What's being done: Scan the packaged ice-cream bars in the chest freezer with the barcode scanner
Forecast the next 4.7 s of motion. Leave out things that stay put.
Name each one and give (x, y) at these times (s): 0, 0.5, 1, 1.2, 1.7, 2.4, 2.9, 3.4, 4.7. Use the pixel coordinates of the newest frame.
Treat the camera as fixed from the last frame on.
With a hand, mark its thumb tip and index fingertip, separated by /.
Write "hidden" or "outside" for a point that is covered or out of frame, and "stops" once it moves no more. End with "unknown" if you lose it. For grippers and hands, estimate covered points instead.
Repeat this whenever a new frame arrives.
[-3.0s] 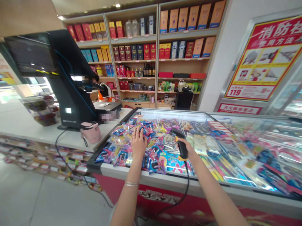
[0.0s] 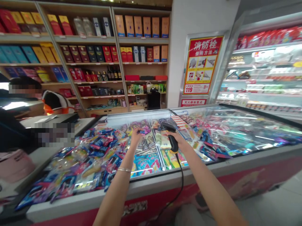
black and yellow barcode scanner: (172, 138) (162, 139) (160, 137) (161, 136) (159, 138) (159, 138) (159, 137) (153, 146) (141, 153)
blue and pink wrapped bar: (141, 132) (137, 132) (135, 132) (134, 132) (133, 133) (132, 132) (135, 133) (113, 136) hidden
left hand: (141, 133)/(144, 131) (140, 136)/(137, 131) (136, 135)/(134, 128) (134, 136)/(133, 128) (132, 137)/(132, 129) (131, 137)/(132, 129) (134, 136)/(134, 129) (115, 139)/(112, 132) (96, 159)/(84, 151)
right hand: (166, 133)/(167, 133) (157, 135)/(156, 135) (158, 133)/(155, 135) (159, 133)/(155, 135) (157, 134)/(152, 136) (157, 134)/(153, 136) (157, 132)/(153, 135) (148, 137)/(147, 140) (136, 147)/(137, 149)

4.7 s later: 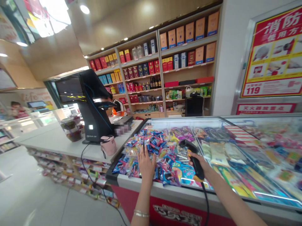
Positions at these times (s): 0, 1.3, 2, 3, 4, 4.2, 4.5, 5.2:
black and yellow barcode scanner: (195, 161) (239, 165) outside outside (220, 155) (219, 158) (219, 157) (222, 157)
yellow bar in clear wrapper: (285, 176) (285, 176) (285, 176) (254, 154) (186, 140) (189, 141) (191, 142) (192, 143)
left hand: (154, 154)/(146, 145) (170, 144)/(164, 136) (279, 168)/(264, 161) (269, 167)/(259, 165) (186, 144)/(186, 146) (188, 145)/(188, 147) (191, 147)/(191, 149) (192, 147)/(191, 147)
right hand: (188, 153)/(190, 155) (230, 155)/(231, 158) outside outside (217, 148)/(214, 152) (217, 149)/(213, 154) (215, 150)/(213, 154) (218, 149)/(216, 153)

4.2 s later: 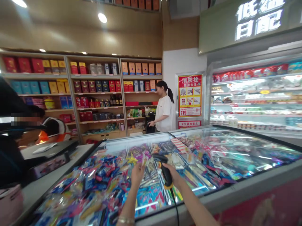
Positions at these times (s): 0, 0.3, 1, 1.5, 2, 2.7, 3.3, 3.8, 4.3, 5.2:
black and yellow barcode scanner: (165, 171) (165, 171) (166, 170) (164, 170) (142, 178) (171, 172) (217, 176) (219, 178) (217, 177) (170, 175)
yellow bar in clear wrapper: (143, 161) (145, 162) (146, 162) (136, 157) hidden hidden hidden hidden hidden hidden
yellow bar in clear wrapper: hidden hidden hidden hidden hidden hidden (192, 156) (193, 155) (178, 155) (147, 155)
left hand: (143, 166)/(143, 168) (145, 167)/(145, 169) (145, 167)/(146, 167) (137, 162)/(136, 164) (115, 180)/(116, 172) (129, 171)/(129, 167) (187, 164)/(190, 158) (190, 161)/(191, 156) unknown
right hand: (164, 163)/(161, 169) (162, 164)/(161, 168) (164, 163)/(163, 167) (162, 164)/(160, 168) (140, 173)/(139, 175) (166, 165)/(167, 166) (212, 169)/(212, 170) (214, 170)/(212, 171) (211, 170)/(211, 170) (171, 169)/(167, 172)

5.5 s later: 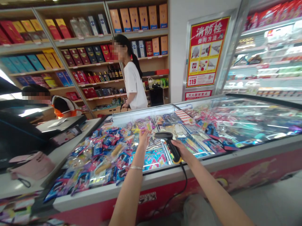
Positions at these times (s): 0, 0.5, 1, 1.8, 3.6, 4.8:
left hand: (149, 129)/(145, 130) (148, 129)/(145, 131) (148, 128)/(145, 131) (148, 128)/(145, 130) (152, 130)/(148, 125) (151, 130)/(148, 125)

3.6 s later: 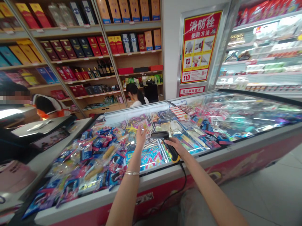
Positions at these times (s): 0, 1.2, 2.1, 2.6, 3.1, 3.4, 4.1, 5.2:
black and yellow barcode scanner: (168, 144) (168, 145) (162, 129) (162, 132) (162, 134) (162, 134) (162, 133) (163, 136)
yellow bar in clear wrapper: (144, 128) (144, 127) (137, 122) (136, 123) (135, 123) (136, 124) (131, 125) (134, 124)
left hand: (147, 129)/(143, 124) (146, 129)/(142, 124) (138, 122)/(134, 118) (137, 123)/(134, 119) (137, 123)/(134, 119) (137, 124)/(135, 119) (135, 123)/(133, 123) unknown
right hand: (165, 141)/(164, 144) (165, 141)/(164, 145) (157, 125)/(158, 128) (156, 130)/(158, 133) (156, 131)/(158, 133) (156, 132)/(157, 134) (157, 128)/(154, 130) (157, 134)/(156, 133)

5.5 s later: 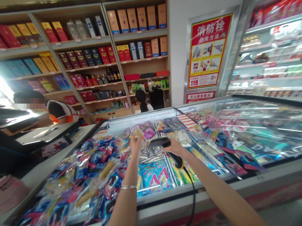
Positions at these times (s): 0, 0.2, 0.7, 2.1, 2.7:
black and yellow barcode scanner: (170, 152) (170, 151) (170, 151) (142, 183) (141, 186)
left hand: (143, 134)/(138, 132) (144, 134)/(139, 132) (145, 135)/(141, 133) (57, 208)/(48, 199) (65, 198)/(54, 194)
right hand: (163, 150)/(162, 150) (163, 150)/(163, 151) (163, 149)/(164, 151) (135, 177)/(137, 176) (135, 178)/(137, 178)

